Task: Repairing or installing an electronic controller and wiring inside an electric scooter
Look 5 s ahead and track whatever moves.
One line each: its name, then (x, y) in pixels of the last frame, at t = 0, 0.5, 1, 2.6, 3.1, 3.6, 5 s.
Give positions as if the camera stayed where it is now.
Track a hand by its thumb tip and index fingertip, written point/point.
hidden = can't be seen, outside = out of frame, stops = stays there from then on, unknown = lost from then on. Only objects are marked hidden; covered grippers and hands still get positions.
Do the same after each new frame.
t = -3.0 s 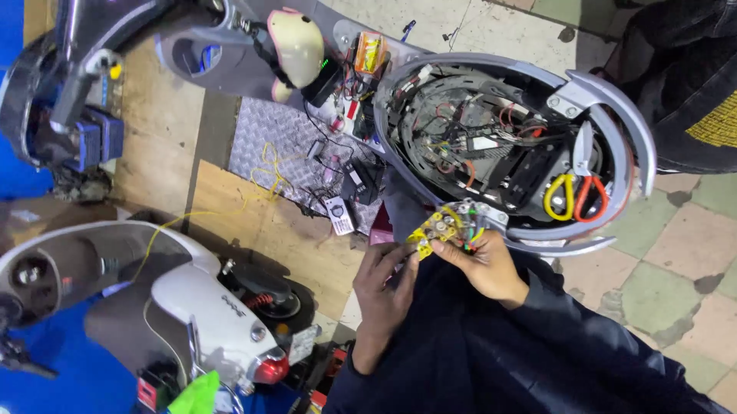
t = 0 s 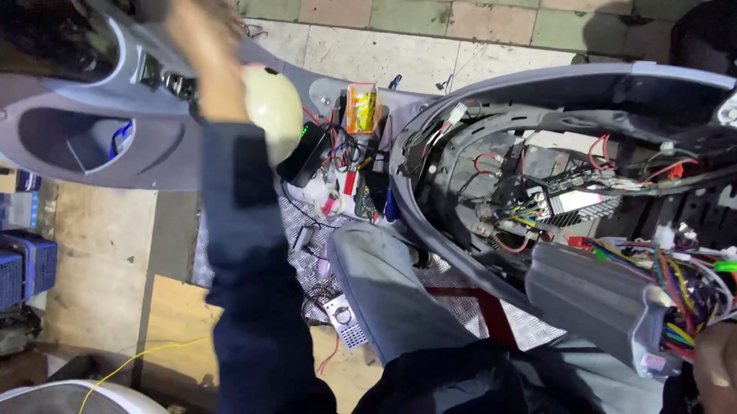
yellow terminal block: hidden hidden hidden (357, 345) (393, 235) (463, 168) (429, 233)
silver controller with colored wires: hidden hidden hidden (421, 334) (536, 320) (514, 160) (493, 140)
left hand: (185, 13)/(194, 22) (371, 145)/(376, 149) (377, 148)/(363, 150) (395, 358)/(364, 313) (454, 253)/(416, 207) (482, 179)/(460, 162) (450, 229)/(444, 231)

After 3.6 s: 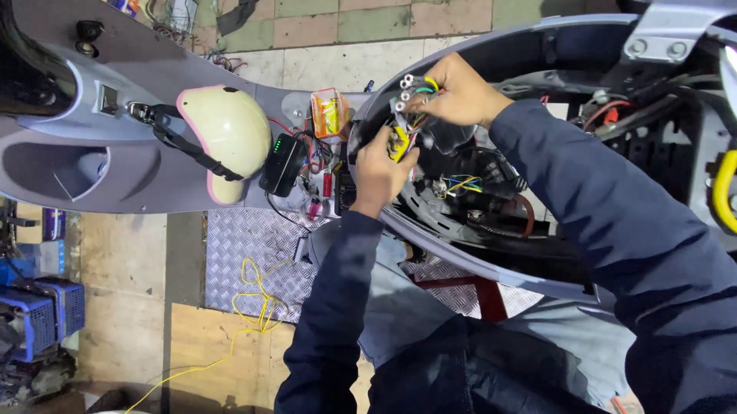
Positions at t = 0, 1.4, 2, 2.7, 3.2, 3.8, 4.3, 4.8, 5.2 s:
yellow terminal block: (398, 144) (372, 207) (437, 191) (433, 173) (489, 136) (498, 148) (497, 147) (463, 124) (429, 190)
silver controller with colored wires: (443, 129) (424, 116) stops
black finned controller with white label and wiring: (542, 160) (542, 160) (542, 160) (517, 162) (518, 168) (545, 159) (538, 160) (534, 162) (554, 165)
left hand: (416, 151)/(396, 139) (388, 198)/(388, 204) (444, 198)/(436, 182) (453, 173)/(434, 166) (505, 145)/(490, 137) (505, 153)/(496, 148) (501, 149)/(489, 147) (483, 132)/(472, 125) (445, 191)/(430, 190)
right hand: (400, 110)/(416, 114) (480, 195)/(468, 167) (475, 187)/(468, 174) (526, 151)/(526, 137) (537, 176)/(533, 166) (536, 206)/(528, 185) (530, 205)/(523, 179) (525, 194)/(520, 178) (475, 185)/(476, 179)

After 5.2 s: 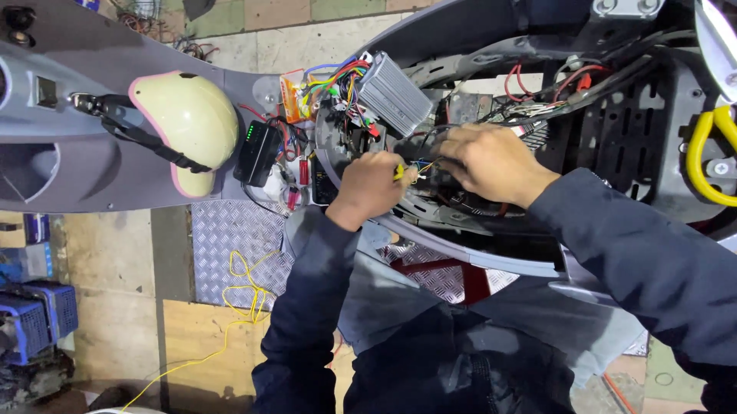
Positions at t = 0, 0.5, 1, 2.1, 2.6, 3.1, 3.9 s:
yellow terminal block: (400, 173) (394, 175) (409, 189) (396, 178) (398, 182) (357, 192) (347, 194)
left hand: (415, 174)/(401, 172) (410, 178)/(410, 176) (414, 177)/(409, 176) (414, 178)/(410, 171) (406, 183)/(404, 179) (377, 188)/(371, 185) (373, 178)/(362, 187)
right hand: (444, 165)/(445, 159) (430, 178)/(436, 176) (425, 179)/(432, 172) (426, 174)/(430, 172) (432, 181)/(432, 178) (442, 166)/(437, 155) (428, 166)/(434, 160)

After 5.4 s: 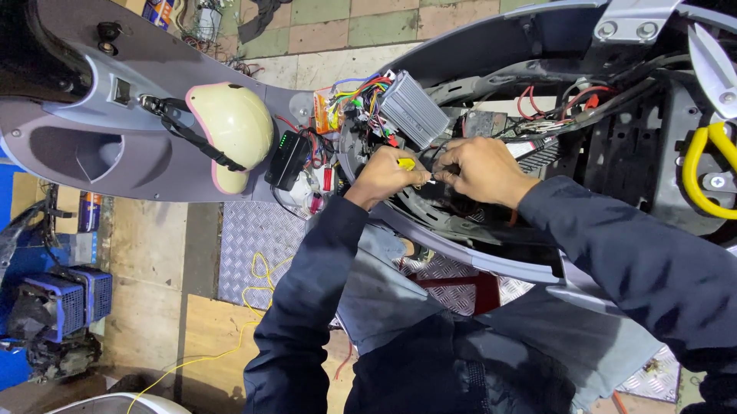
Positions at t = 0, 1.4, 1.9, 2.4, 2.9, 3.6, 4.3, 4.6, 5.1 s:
yellow terminal block: (405, 164) (412, 157) (416, 159) (395, 159) (374, 153) (325, 207) (417, 141) (427, 137) (378, 122)
left hand: (428, 176)/(423, 176) (437, 160)/(432, 159) (440, 171)/(439, 166) (415, 170)/(412, 171) (400, 163)/(395, 163) (347, 214)/(346, 215) (436, 148)/(432, 145) (456, 143)/(450, 138) (402, 103)/(406, 103)
right hand: (440, 178)/(443, 173) (448, 151)/(450, 148) (445, 165)/(450, 166) (455, 158)/(461, 155) (450, 162)/(459, 162) (447, 161)/(457, 162) (456, 162)/(457, 160) (461, 160)/(463, 159) (461, 150)/(470, 122)

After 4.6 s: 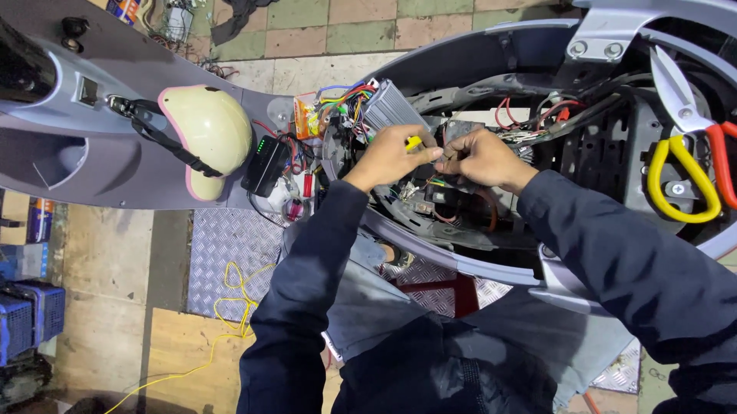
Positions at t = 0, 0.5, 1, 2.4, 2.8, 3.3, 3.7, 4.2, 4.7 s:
yellow terminal block: (412, 144) (367, 128) (369, 390) (318, 173) (314, 171) (312, 172) (323, 179) (323, 179) (323, 196)
left hand: (438, 150)/(432, 145) (386, 109)/(390, 110) (367, 295)/(372, 304) (334, 181)/(322, 166) (326, 185)/(325, 180) (335, 186)/(330, 179) (264, 197)/(263, 195) (354, 210)/(342, 199) (346, 208)/(345, 204)
right hand: (442, 167)/(443, 165) (443, 157)/(451, 130) outside (533, 233)/(535, 216) (550, 215)/(558, 185) (416, 249)/(416, 233) (325, 269)/(328, 258) (327, 269)/(332, 255) (340, 294)/(343, 282)

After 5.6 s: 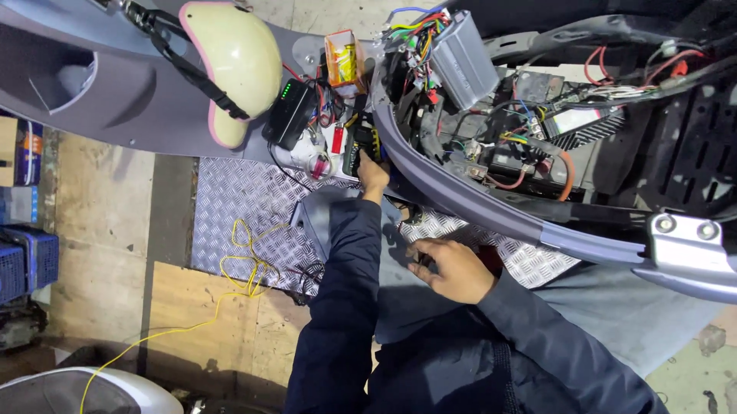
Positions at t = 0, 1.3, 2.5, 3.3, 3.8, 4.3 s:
yellow terminal block: (371, 143) (446, 223) (705, 148) stops
blue-handled screwdriver: hidden (601, 298) outside outside outside outside
left hand: (382, 163)/(361, 150) (442, 249)/(402, 220) (593, 92)/(629, 48) (579, 97)/(572, 87) (563, 105)/(560, 99) (553, 116)/(554, 118)
right hand: (409, 266)/(411, 255) (495, 304)/(500, 266) outside outside outside/(623, 12) outside/(597, 67)

